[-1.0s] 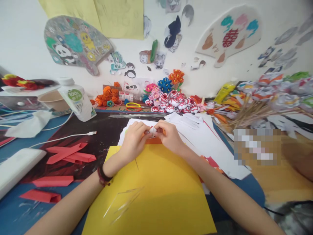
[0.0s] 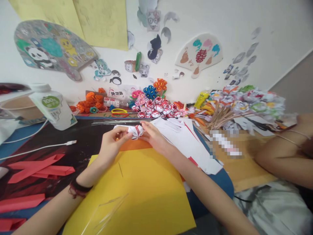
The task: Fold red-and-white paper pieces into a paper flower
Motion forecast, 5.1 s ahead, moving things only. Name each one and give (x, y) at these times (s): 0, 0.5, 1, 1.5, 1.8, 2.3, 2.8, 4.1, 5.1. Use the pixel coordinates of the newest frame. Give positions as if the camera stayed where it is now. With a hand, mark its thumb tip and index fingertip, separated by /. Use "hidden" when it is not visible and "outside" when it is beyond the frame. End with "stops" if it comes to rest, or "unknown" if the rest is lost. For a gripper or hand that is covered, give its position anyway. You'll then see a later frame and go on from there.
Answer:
red-and-white paper flower: (136, 132) (139, 135) (140, 140) (143, 139) (141, 136) (138, 136) (138, 135) (142, 141) (136, 133)
left hand: (133, 134)/(132, 134) (135, 135)/(135, 137) (136, 136)/(133, 139) (142, 143)/(140, 131) (141, 143)/(139, 131) (139, 141)/(136, 131) (134, 141)/(136, 129) (144, 148)/(141, 129) (132, 140)/(133, 128)
right hand: (142, 124)/(139, 124) (139, 127)/(135, 132) (137, 134)/(132, 136) (141, 126)/(133, 131) (142, 124)/(133, 127) (139, 128)/(134, 127) (132, 140)/(132, 130) (140, 127)/(132, 132) (135, 141)/(133, 124)

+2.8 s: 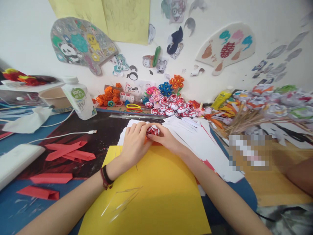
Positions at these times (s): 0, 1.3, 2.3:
red-and-white paper flower: (154, 131) (158, 137) (152, 128)
left hand: (149, 137)/(152, 125) (159, 144)/(158, 125) (147, 135)/(149, 124)
right hand: (148, 135)/(148, 126) (156, 123)/(147, 127) (151, 137)/(150, 120)

